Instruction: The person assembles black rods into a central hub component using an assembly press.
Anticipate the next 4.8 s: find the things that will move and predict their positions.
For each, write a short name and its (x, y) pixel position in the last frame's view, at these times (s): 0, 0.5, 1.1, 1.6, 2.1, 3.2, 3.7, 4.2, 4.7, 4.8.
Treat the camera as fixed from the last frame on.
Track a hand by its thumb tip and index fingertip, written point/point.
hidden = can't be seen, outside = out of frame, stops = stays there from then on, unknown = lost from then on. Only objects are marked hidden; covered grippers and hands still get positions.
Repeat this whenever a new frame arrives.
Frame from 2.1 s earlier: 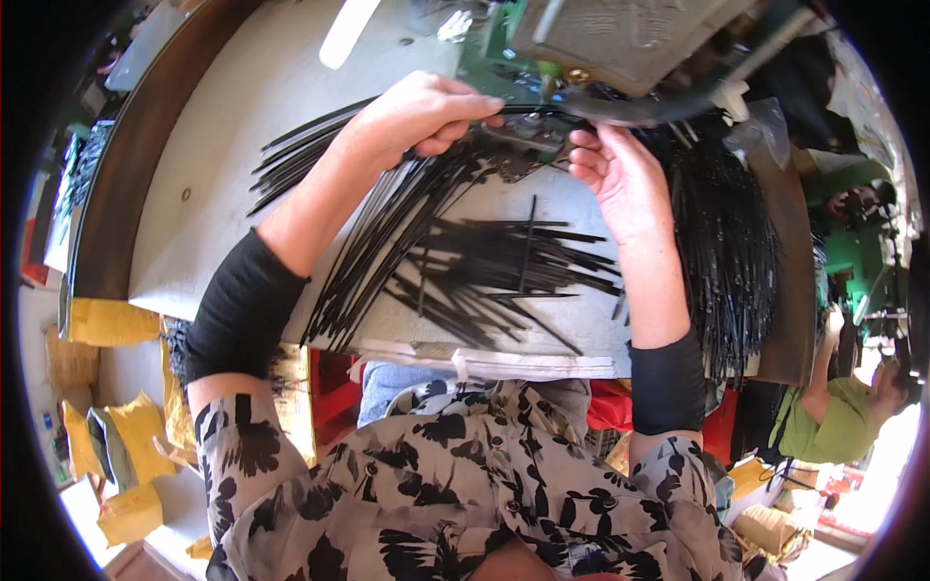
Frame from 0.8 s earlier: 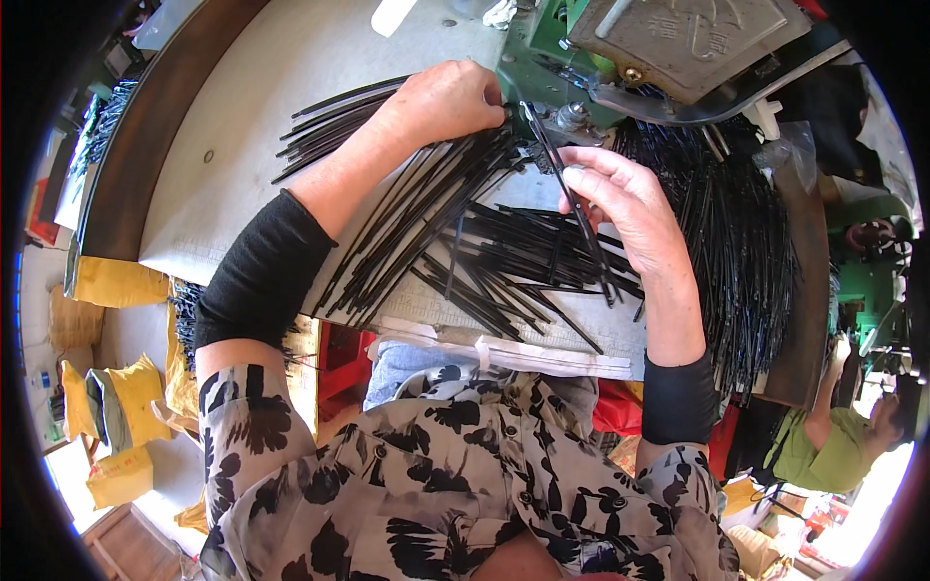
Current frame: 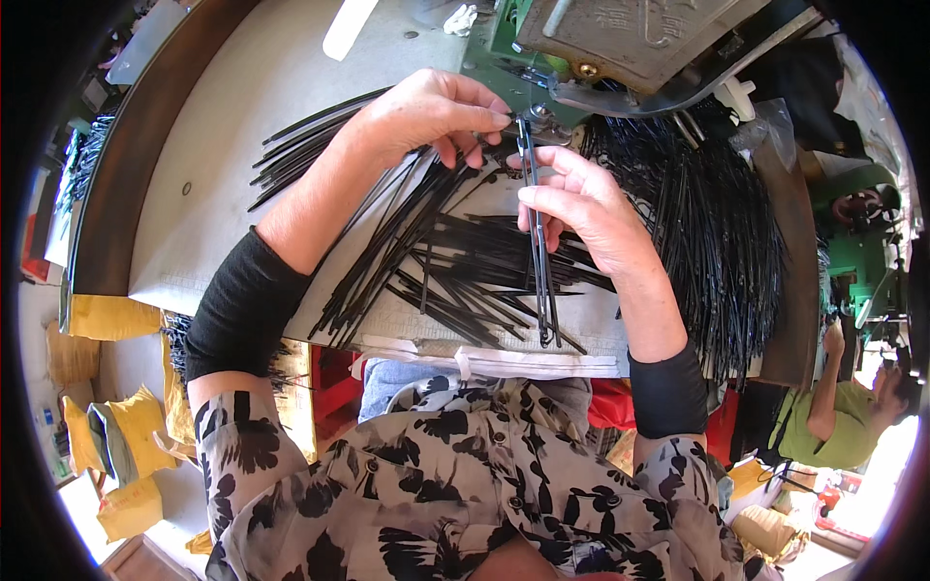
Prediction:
folding black umbrella rib assembly: (536, 229) (540, 227) (549, 218) (552, 219) (557, 219) (560, 225) (535, 221) (533, 222) (569, 230) (555, 219)
thin black rod: (403, 177) (437, 211) (452, 201) (456, 199) (456, 197) (474, 213) (481, 209) (479, 210) (506, 224) (492, 217)
left hand: (504, 122)/(504, 122) (518, 119)/(523, 110) (537, 108)/(542, 98) (538, 108)/(539, 98) (536, 106)/(530, 105) (540, 108)/(529, 140) (545, 109)/(524, 143) (541, 111)/(515, 144) (540, 113)/(524, 135) (522, 108)/(509, 127)
right hand: (527, 191)/(517, 173) (533, 183)/(520, 165) (548, 164)/(532, 150) (549, 163)/(532, 152) (552, 162)/(536, 158) (554, 140)/(545, 149) (542, 135)/(534, 144) (545, 133)/(534, 143) (554, 132)/(540, 157) (539, 131)/(524, 162)

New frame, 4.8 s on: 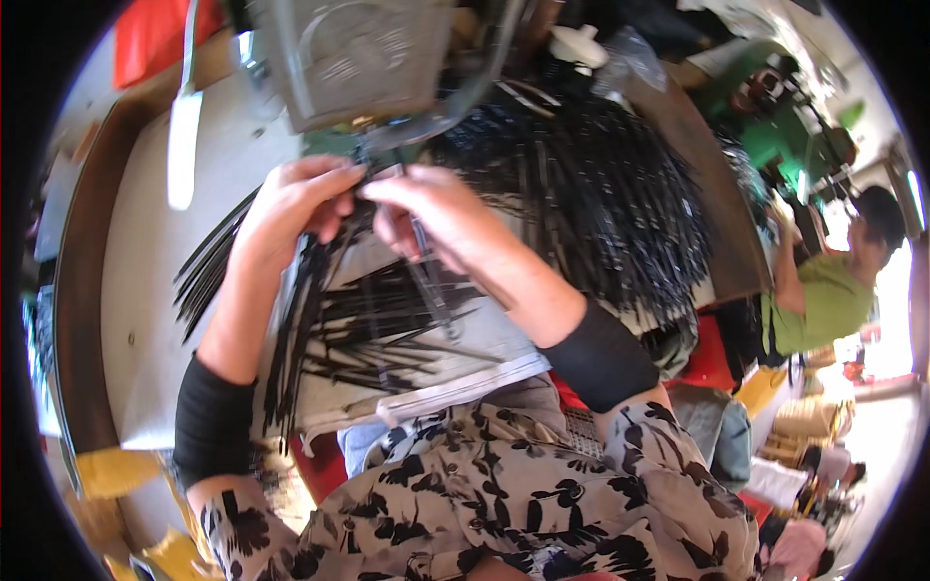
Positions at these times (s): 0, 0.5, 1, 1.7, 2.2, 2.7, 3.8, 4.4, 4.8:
folding black umbrella rib assembly: (423, 254) (443, 255) (634, 205) hidden hidden hidden hidden hidden hidden
thin black rod: (366, 276) (438, 255) hidden hidden hidden hidden hidden hidden hidden
black rod with end fitting: hidden hidden hidden (342, 291) (338, 278) (340, 274) (345, 271) (363, 240) (365, 245)
thin hooked black wire: hidden hidden hidden hidden hidden (511, 193) (471, 203) (475, 187) (442, 192)
left hand: (357, 167)/(356, 187) (375, 177)/(369, 196) (412, 260)/(388, 253) (386, 255)/(382, 246) (374, 237)/(377, 231) (373, 224)/(375, 220) (392, 230)/(394, 215) (384, 216)/(388, 208) (387, 210)/(395, 198)
right hand: (371, 184)/(372, 216) (430, 258)/(412, 253) (629, 153)/(636, 128) (480, 179)/(483, 164) (494, 177)/(504, 175) (489, 152)/(498, 154) (453, 172)/(453, 179) (461, 165)/(471, 140) (424, 171)/(416, 175)

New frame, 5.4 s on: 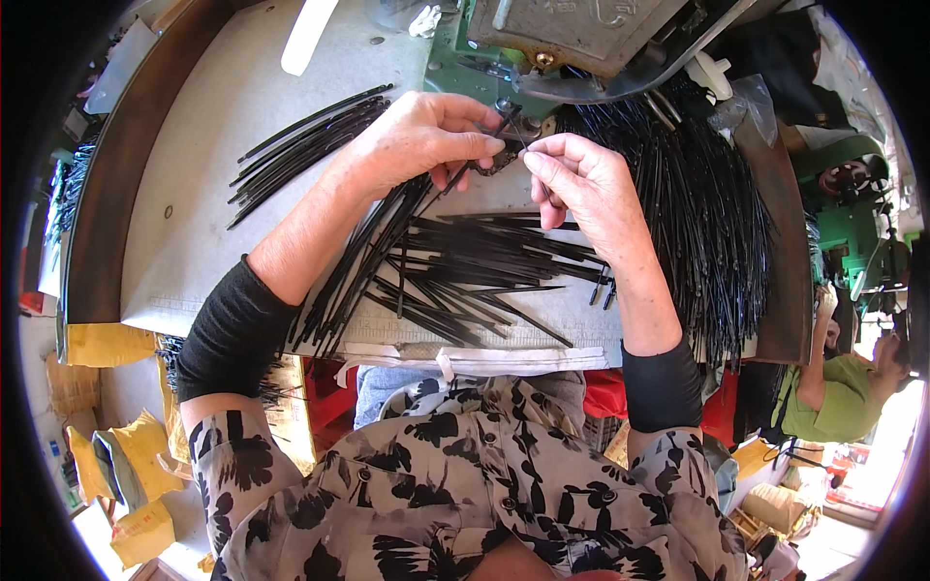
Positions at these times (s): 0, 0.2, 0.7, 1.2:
black rod with end fitting: (443, 190) (439, 187) (432, 176) (411, 152)
left hand: (495, 146)/(493, 126) (492, 141)/(493, 129) (490, 131)/(494, 131) (487, 113)/(491, 122)
right hand: (533, 159)/(524, 161) (533, 158)/(526, 162) (536, 147)/(527, 153) (530, 134)/(522, 141)

